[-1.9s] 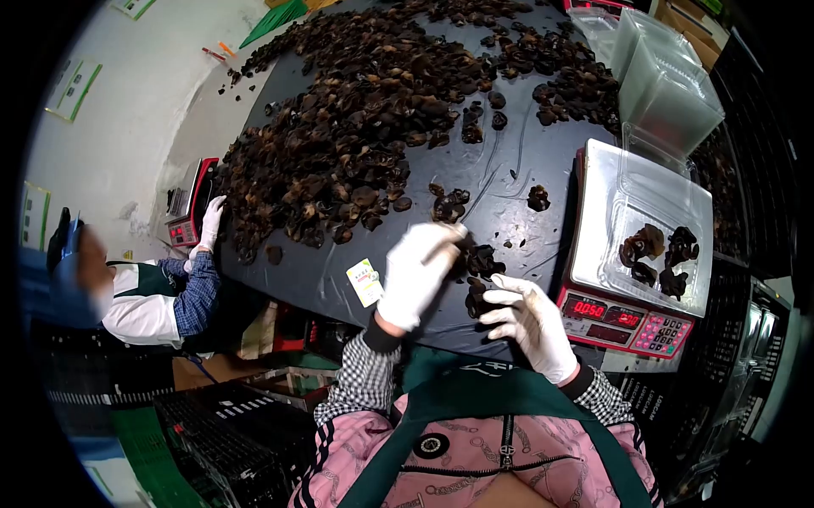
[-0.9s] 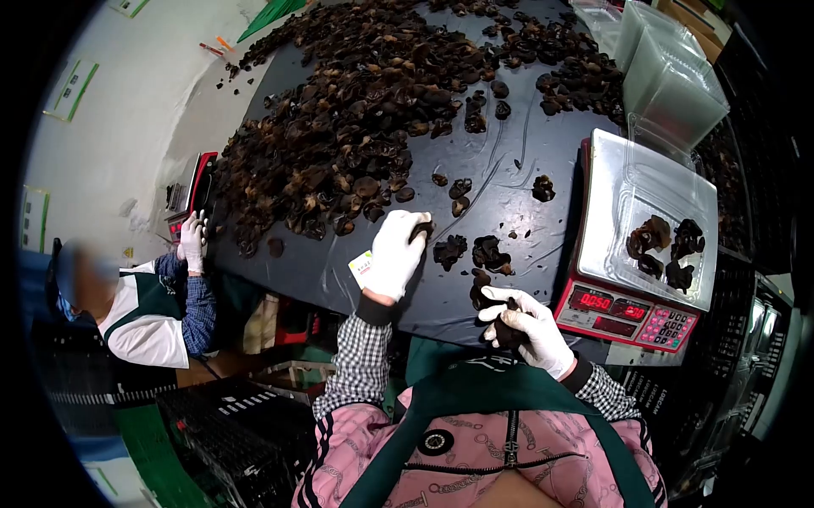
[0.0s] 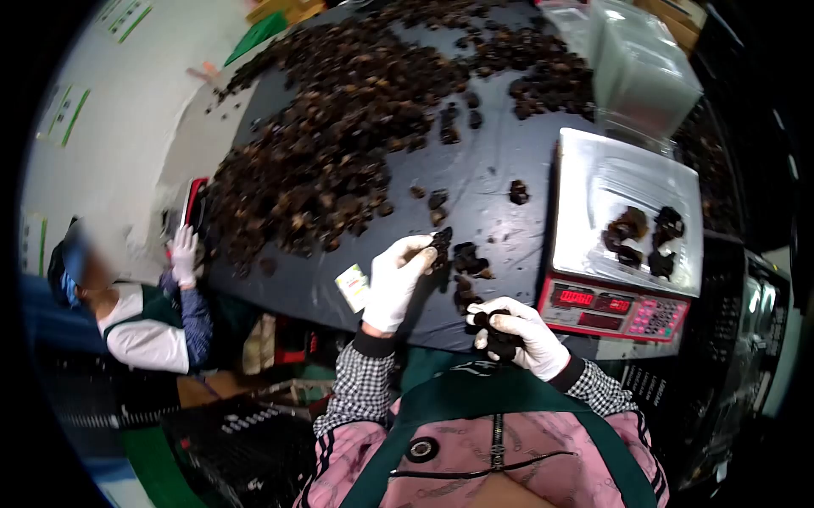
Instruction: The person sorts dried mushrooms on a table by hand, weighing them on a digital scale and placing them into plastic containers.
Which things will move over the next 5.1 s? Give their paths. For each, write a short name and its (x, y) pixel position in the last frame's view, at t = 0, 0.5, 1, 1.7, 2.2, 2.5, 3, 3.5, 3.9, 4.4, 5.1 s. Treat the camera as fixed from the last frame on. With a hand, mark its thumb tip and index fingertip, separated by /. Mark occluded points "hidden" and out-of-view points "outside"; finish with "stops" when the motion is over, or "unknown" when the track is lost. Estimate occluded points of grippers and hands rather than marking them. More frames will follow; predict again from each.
black crinkled mushroom: (440, 244) (641, 220) hidden hidden hidden hidden hidden hidden hidden hidden hidden
black curled mushroom: (471, 260) (471, 260) (471, 260) (455, 270) (463, 302) (517, 355) (509, 356) (718, 252) (706, 240) (687, 230) hidden
dark brown folded mushroom: (466, 295) (466, 295) (466, 295) (466, 295) (466, 295) (466, 295) (474, 301) (615, 220) hidden hidden hidden
dark brown ruffled mushroom: (496, 337) (679, 234) (666, 234) hidden hidden hidden hidden hidden hidden hidden hidden
left hand: (429, 254)/(430, 243) (626, 234)/(640, 208) (415, 227)/(418, 206) (443, 262)/(450, 243) (446, 293)/(455, 277) (436, 296)/(444, 278) (477, 303)/(478, 284) (622, 226)/(631, 200) (665, 255)/(668, 223) (612, 189)/(616, 170) (349, 348)/(353, 334)
right hand: (496, 320)/(479, 307) (667, 233)/(688, 203) (674, 263)/(679, 232) (495, 322)/(481, 324) (496, 312)/(478, 302) (503, 336)/(490, 333) (503, 339)/(487, 320) (738, 232)/(729, 209) (733, 220)/(711, 197) (725, 226)/(692, 197) (517, 299)/(499, 297)

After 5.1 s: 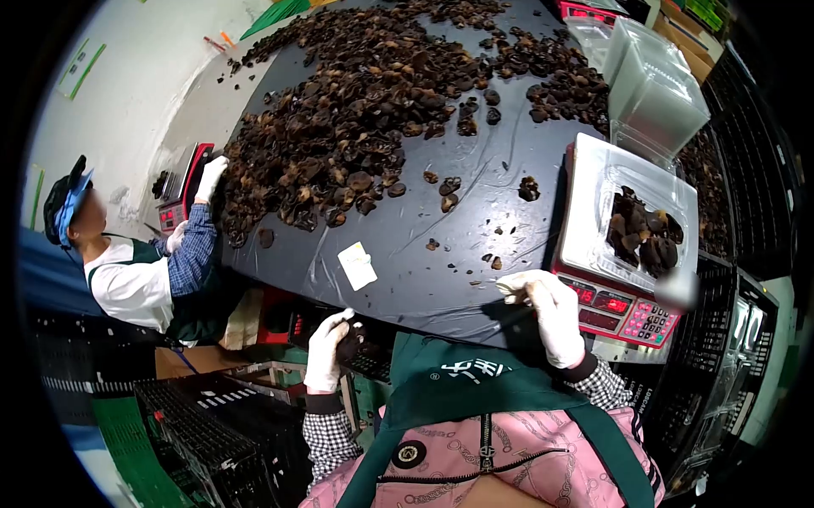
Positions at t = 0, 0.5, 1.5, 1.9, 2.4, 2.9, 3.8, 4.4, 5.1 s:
small oval brown mushroom: (397, 189) (397, 189) (397, 189) (407, 178) (441, 203) (441, 203) (493, 309) hidden hidden
left hand: (345, 326)/(350, 312) (412, 222)/(419, 202) (456, 206)/(459, 193) (423, 193)/(433, 174) (499, 204)/(504, 197) (419, 207)/(424, 193) (490, 228)/(494, 217) (457, 242)/(461, 232) (434, 245)/(437, 226)
right hand: (527, 283)/(509, 282) (491, 283)/(472, 288) (493, 259)/(470, 265) (488, 264)/(464, 273) (513, 254)/(472, 264) (482, 283)/(460, 271) (497, 276)/(473, 286) (481, 295)/(467, 291) (626, 264)/(618, 250)

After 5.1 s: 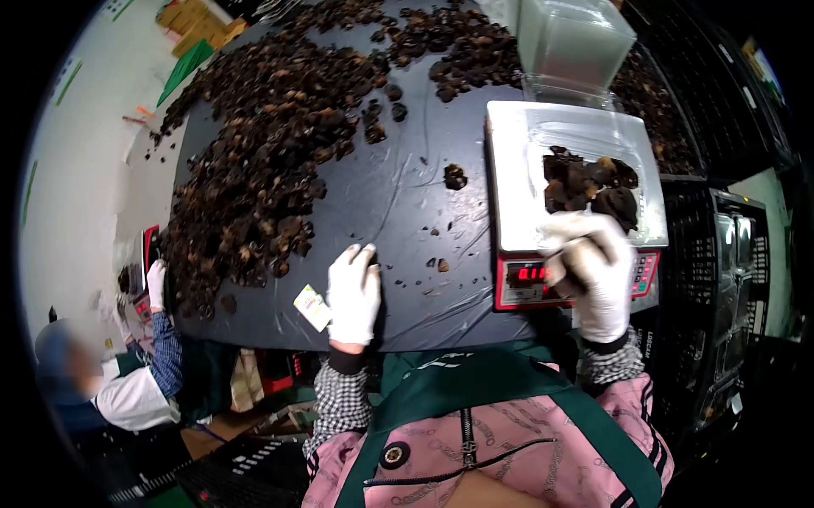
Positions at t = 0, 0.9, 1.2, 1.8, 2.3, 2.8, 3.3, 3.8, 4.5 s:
round dark mushroom cap: hidden hidden hidden (390, 192) (415, 186) stops
light brown mushroom: hidden hidden hidden hidden (285, 312) (285, 312) (285, 312) (285, 312) (316, 329)
left hand: (372, 270)/(368, 250) (356, 369)/(353, 369) (300, 260)/(266, 243) (415, 248)/(411, 217) (250, 272)/(246, 268) (268, 275)/(253, 268) (257, 281)/(252, 276) (257, 277)/(253, 269) (348, 310)/(357, 277)
right hand: (569, 243)/(556, 230) (459, 296)/(441, 281) (438, 313)/(420, 301) (451, 308)/(438, 305) (440, 311)/(428, 308) (430, 306)/(415, 312) (428, 303)/(417, 313) (429, 302)/(418, 312) (421, 280)/(393, 293)

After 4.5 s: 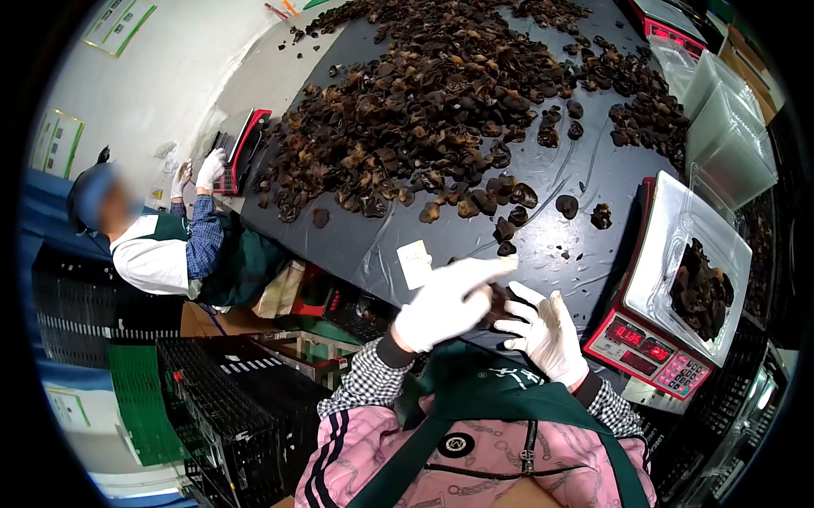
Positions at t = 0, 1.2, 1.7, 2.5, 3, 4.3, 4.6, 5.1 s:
light brown mushroom: (492, 302) (583, 366) hidden hidden hidden hidden hidden hidden
left hand: (480, 289)/(508, 264) (509, 243)/(539, 222) (687, 297)/(714, 276) (695, 318)/(712, 283) (676, 206)/(677, 191) (732, 271)/(736, 250) (712, 309)/(725, 293) (505, 200)/(511, 187)
right hand: (549, 294)/(513, 292) (551, 328)/(534, 327) (758, 285)/(763, 279) (765, 323)/(751, 314) (757, 349)/(756, 325) (755, 340)/(756, 323) (748, 342)/(749, 327) (747, 355)/(747, 338)

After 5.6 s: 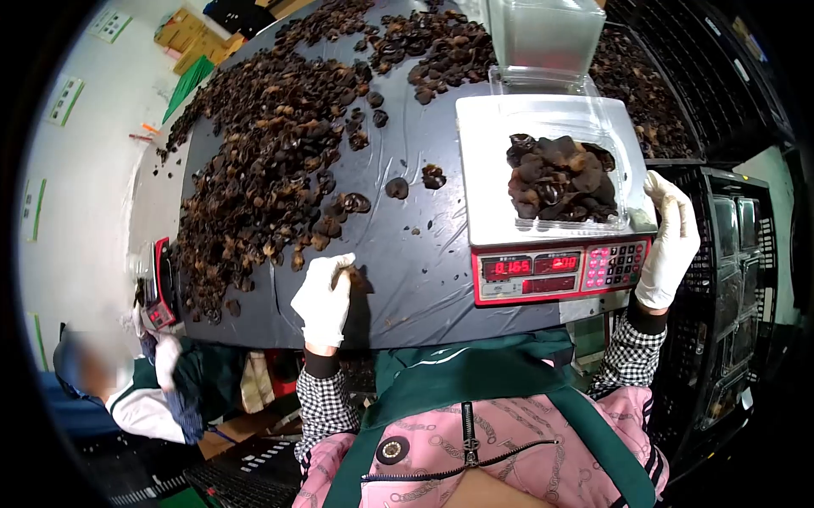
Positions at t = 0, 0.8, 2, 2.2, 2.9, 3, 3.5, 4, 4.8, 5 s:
small ragged dark mushroom: (434, 177) (434, 177) (435, 177) (432, 180) (379, 313) hidden hidden hidden hidden hidden
glossy cupped brown mushroom: (356, 203) (356, 203) (356, 203) (356, 203) (356, 203) (356, 203) (356, 203) (356, 203) (364, 192) (386, 162)
left hand: (341, 275)/(347, 262) (358, 118)/(362, 107) (411, 172)/(415, 165) (404, 166)/(411, 148) (371, 306)/(370, 299) (343, 361)/(342, 349) (394, 224)/(393, 196) (550, 144)/(550, 129) (356, 187)/(359, 181) (374, 158)/(380, 150)
right hand: (669, 194)/(656, 178) (673, 207)/(661, 192) (672, 205)/(659, 192) (671, 208)/(659, 195) (668, 200)/(656, 189) (664, 192)/(652, 180) (661, 198)/(650, 187) (661, 201)/(650, 190) (664, 195)/(652, 183) (663, 197)/(649, 183)

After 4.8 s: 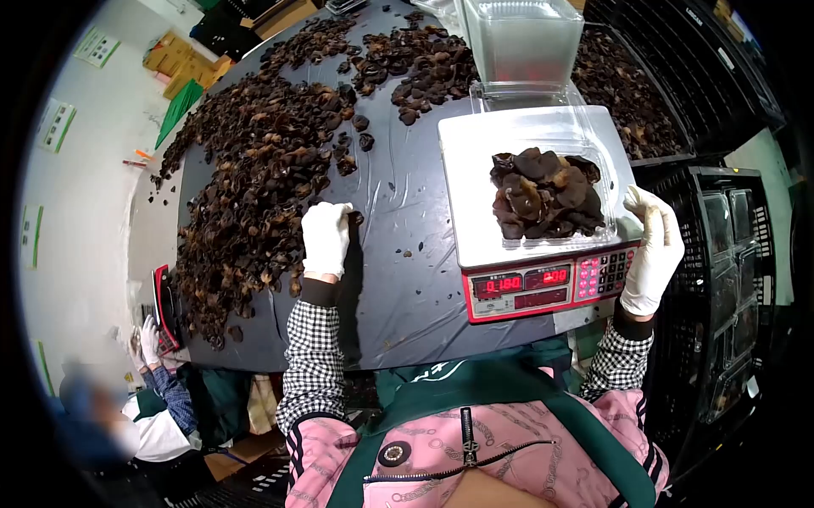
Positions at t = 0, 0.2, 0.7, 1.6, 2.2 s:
glossy cupped brown mushroom: (354, 218) (372, 191) (570, 153) hidden hidden
left hand: (346, 213)/(349, 207) (360, 187)/(365, 178) (553, 149)/(576, 133) (490, 68)/(478, 47) (481, 237)/(459, 185)
right hand: (651, 203)/(637, 191) (649, 204)/(635, 192) (645, 208)/(635, 201) (625, 215)/(615, 205) (609, 232)/(599, 222)

